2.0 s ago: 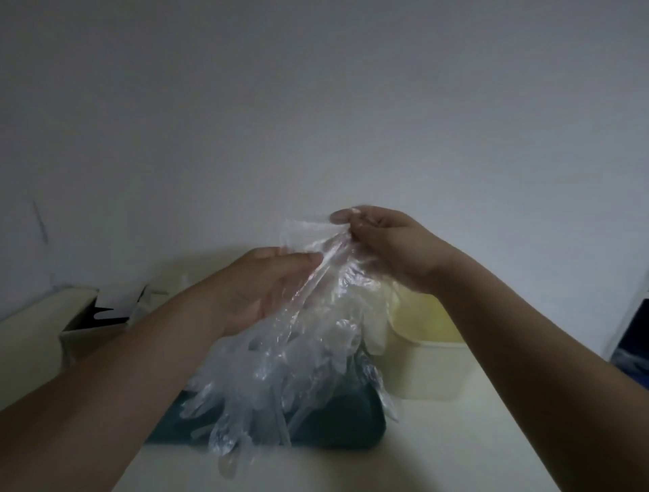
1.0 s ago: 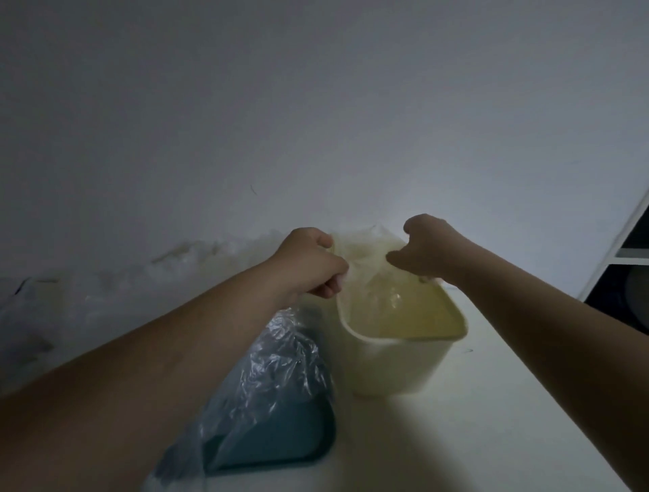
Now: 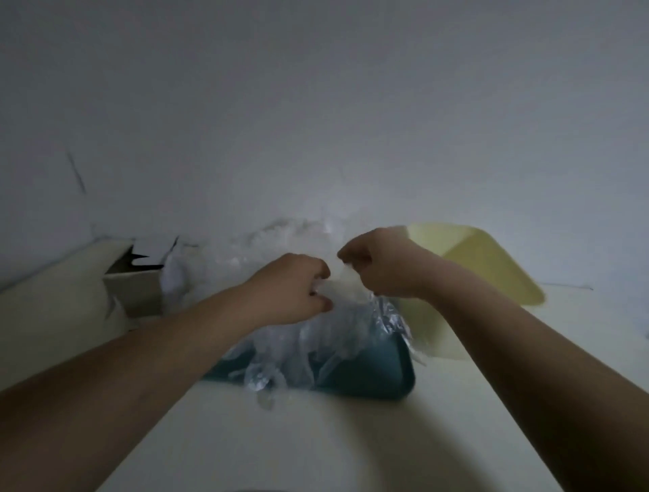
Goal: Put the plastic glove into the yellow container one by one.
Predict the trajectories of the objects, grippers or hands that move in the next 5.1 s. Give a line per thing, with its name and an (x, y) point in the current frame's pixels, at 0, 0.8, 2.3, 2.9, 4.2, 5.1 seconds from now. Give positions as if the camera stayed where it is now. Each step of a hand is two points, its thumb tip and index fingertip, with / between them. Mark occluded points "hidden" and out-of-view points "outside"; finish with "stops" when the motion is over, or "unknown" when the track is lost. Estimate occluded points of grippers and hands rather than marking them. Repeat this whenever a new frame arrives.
clear plastic glove: (340, 304) (330, 293) (342, 278) (328, 268) (368, 250) (339, 258)
left hand: (336, 303)/(327, 279) (321, 264)/(315, 236) (325, 219)/(319, 230) (284, 209)/(293, 215) (335, 337)/(327, 334) (286, 242)/(293, 238)
right hand: (357, 264)/(338, 253) (324, 250)/(325, 255) (345, 225)/(333, 236) (354, 205)/(328, 232) (394, 214)/(399, 207) (372, 195)/(322, 221)

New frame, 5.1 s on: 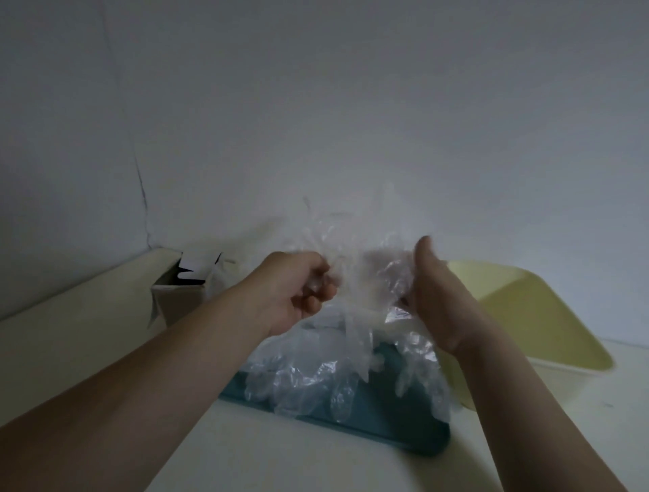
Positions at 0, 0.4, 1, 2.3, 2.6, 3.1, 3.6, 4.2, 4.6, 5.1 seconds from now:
clear plastic glove: (375, 294) (367, 302) (371, 308) (365, 284) (373, 271) (376, 314) (363, 308) (395, 290) (468, 271) (507, 300)
left hand: (323, 272)/(330, 268) (298, 286)/(308, 277) (322, 261)/(326, 261) (299, 213)/(308, 221) (324, 226)/(331, 239) (347, 240)/(348, 247) (336, 267)/(333, 248) (368, 281)/(372, 288) (436, 268)/(438, 276) (466, 292)/(463, 281)
right hand: (417, 236)/(361, 254) (389, 266)/(383, 278) (365, 307)/(350, 277) (385, 284)/(384, 282) (422, 230)/(416, 230) (398, 211)/(362, 261) (377, 277)/(364, 280) (417, 246)/(402, 267) (502, 263)/(503, 279) (544, 296)/(537, 301)

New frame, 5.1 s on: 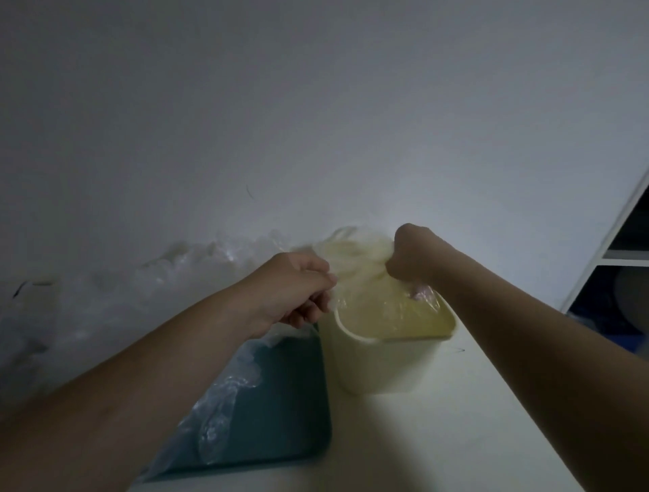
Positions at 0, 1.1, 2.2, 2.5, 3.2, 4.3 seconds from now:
clear plastic glove: hidden hidden (184, 397) (184, 388) (186, 383) (200, 306)
left hand: (333, 279)/(332, 267) (224, 318)/(233, 318) (183, 349)/(181, 361) (189, 324)/(183, 326) (197, 332)/(187, 328) (147, 286)/(181, 275)
right hand: (404, 268)/(399, 274) (331, 270)/(332, 276) (179, 333)/(194, 352) (186, 327)/(192, 335) (197, 322)/(217, 304) (232, 262)/(230, 283)

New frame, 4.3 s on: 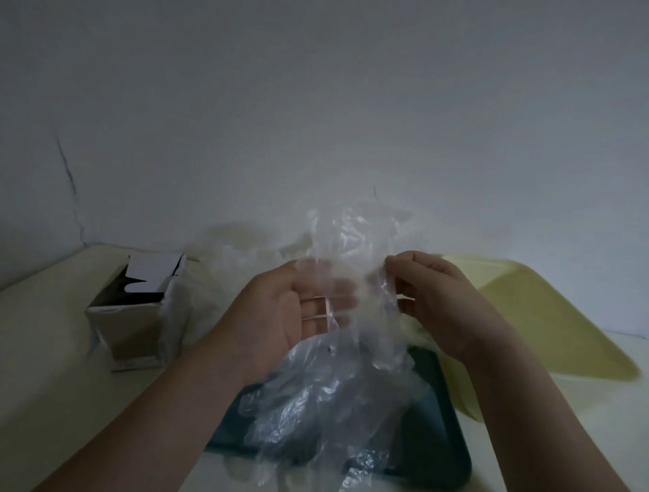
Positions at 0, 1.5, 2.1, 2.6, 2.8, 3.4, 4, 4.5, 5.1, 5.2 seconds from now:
clear plastic glove: (355, 304) (422, 320) (439, 318) (441, 318) (440, 332) (442, 318) (493, 282) (496, 316) hidden hidden
left hand: (320, 278)/(335, 270) (392, 403)/(367, 411) (344, 311)/(351, 332) (434, 250)/(439, 256) (428, 260)/(425, 261) (365, 262)/(354, 262) (475, 261)/(465, 267) (473, 286)/(464, 279) (393, 432)/(374, 411) (373, 413)/(366, 402)
right hand: (388, 265)/(379, 285) (437, 260)/(434, 283) (464, 262)/(461, 284) (437, 275)/(435, 296) (474, 234)/(410, 270) (478, 259)/(449, 270) (525, 271)/(523, 281) (485, 281)/(478, 256) (480, 295)/(481, 301) (458, 304)/(443, 312)

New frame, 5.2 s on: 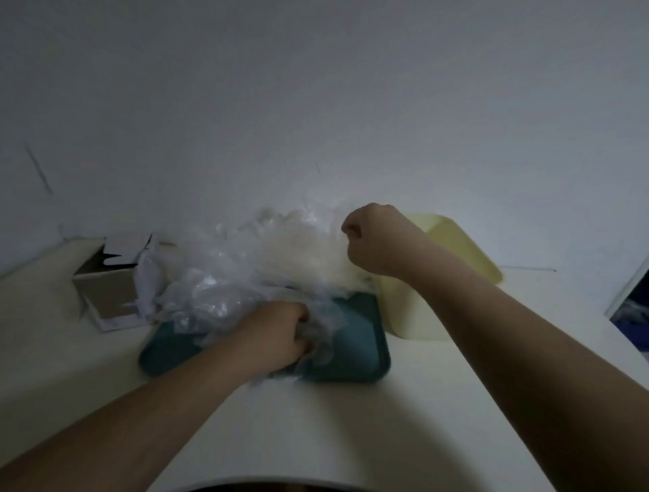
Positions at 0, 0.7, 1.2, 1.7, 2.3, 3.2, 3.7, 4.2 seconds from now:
clear plastic glove: (312, 340) (297, 300) (344, 244) (352, 252) (355, 210) (359, 264) (396, 206) (422, 264)
clear plastic glove: hidden hidden hidden (289, 349) (289, 266) (272, 279) (286, 222) (372, 202)
left hand: (313, 337)/(310, 332) (278, 236)/(293, 237) (283, 247)/(294, 249) (316, 309)/(300, 320) (280, 212)/(288, 202) (269, 193)/(271, 194) (293, 112)/(299, 119) (396, 147)/(407, 137)
right hand: (364, 241)/(357, 250) (313, 236)/(306, 249) (349, 210)/(344, 217) (359, 215)/(353, 231) (359, 179)/(349, 191) (336, 243)/(333, 250) (392, 167)/(394, 178) (423, 240)/(431, 245)

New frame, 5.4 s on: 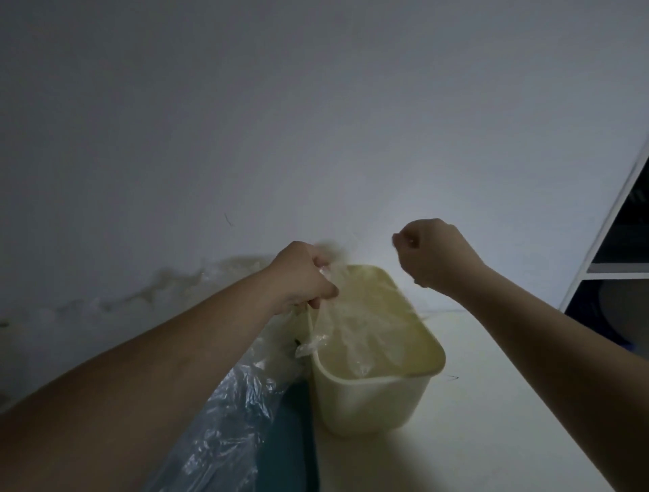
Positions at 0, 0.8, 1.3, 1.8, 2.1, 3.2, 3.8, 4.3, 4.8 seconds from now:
clear plastic glove: hidden hidden (213, 474) (154, 413) (197, 340) (212, 358) (228, 398) (304, 443) (303, 441)
clear plastic glove: hidden hidden hidden hidden hidden hidden hidden (224, 487) (142, 476)
left hand: (336, 293)/(324, 265) (266, 298)/(272, 284) (209, 477)/(208, 468) (154, 319)/(162, 324) (169, 315)/(185, 328) (130, 297)/(39, 219) (188, 356)/(190, 358) (223, 470)/(195, 484) (179, 383)/(165, 381)
right hand: (398, 238)/(403, 261) (344, 314)/(342, 313) (196, 363)/(189, 368) (180, 353)/(185, 346) (220, 304)/(219, 323) (227, 315)/(202, 316) (233, 317)/(227, 339) (264, 359)/(268, 368) (268, 381)/(268, 390)

